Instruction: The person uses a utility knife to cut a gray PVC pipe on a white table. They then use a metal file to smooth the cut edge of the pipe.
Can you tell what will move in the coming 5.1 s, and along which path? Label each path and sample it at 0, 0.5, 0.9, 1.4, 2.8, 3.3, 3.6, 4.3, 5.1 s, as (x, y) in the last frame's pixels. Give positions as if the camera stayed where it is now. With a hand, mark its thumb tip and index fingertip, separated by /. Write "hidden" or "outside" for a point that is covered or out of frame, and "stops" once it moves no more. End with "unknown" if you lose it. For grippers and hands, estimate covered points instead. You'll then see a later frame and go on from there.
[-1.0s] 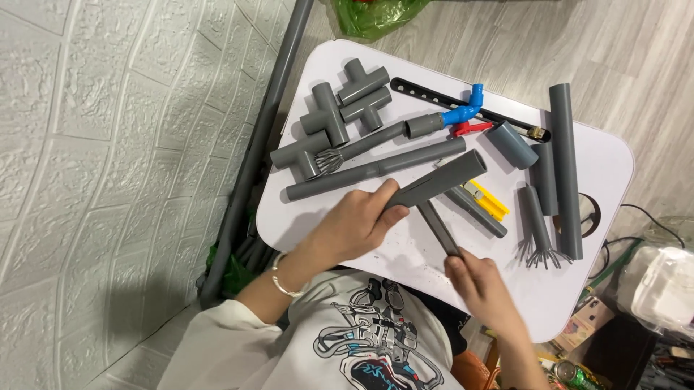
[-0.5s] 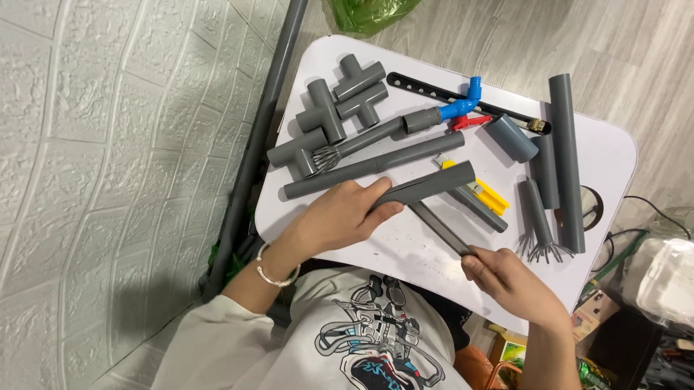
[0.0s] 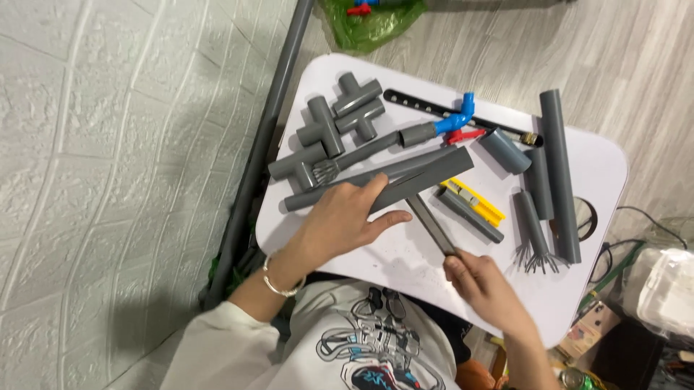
gray PVC pipe with a slit: (418, 180) (415, 164) (410, 163) (415, 173) (403, 155) (404, 157) (410, 159) (413, 167) (408, 170)
flat metal file: (433, 225) (426, 217) (429, 219) (434, 220) (418, 214) (421, 213) (436, 211) (426, 218) (431, 217)
left hand: (408, 218)/(379, 191) (416, 203)/(398, 193) (416, 207)/(400, 190) (411, 217)/(388, 196) (409, 196)/(397, 189) (414, 198)/(405, 186) (402, 193)/(395, 179) (399, 194)/(381, 209) (396, 200)/(384, 197)
right hand: (447, 262)/(448, 284) (429, 257)/(426, 280) (439, 259)/(438, 281) (453, 259)/(457, 283) (423, 253)/(422, 277) (429, 252)/(425, 274) (461, 252)/(468, 278) (443, 247)/(445, 275) (463, 252)/(467, 272)

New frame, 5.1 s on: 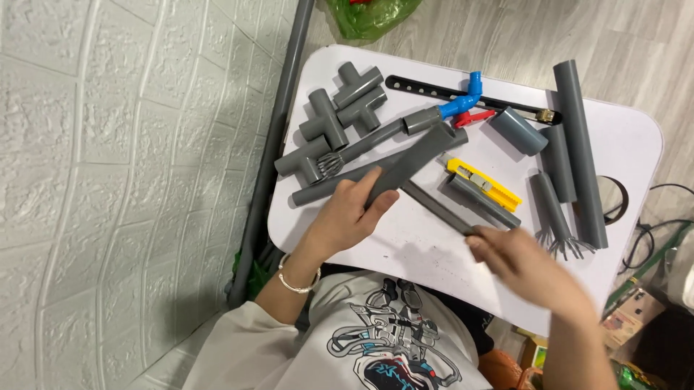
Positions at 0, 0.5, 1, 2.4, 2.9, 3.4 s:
gray PVC pipe with a slit: (409, 164) (378, 203) (418, 173) (519, 341) (511, 334) (524, 323)
flat metal file: (439, 210) (443, 241) (453, 231) hidden hidden hidden
left hand: (397, 194)/(387, 192) (406, 232)/(412, 202) (373, 248)/(386, 166) (450, 307)/(483, 302) (438, 304)/(476, 293) (442, 298)/(475, 290)
right hand: (473, 245)/(478, 266) (483, 278)/(496, 285) (482, 260)/(504, 268) (480, 306)/(499, 301) (489, 316)/(511, 316) (479, 310)/(496, 313)

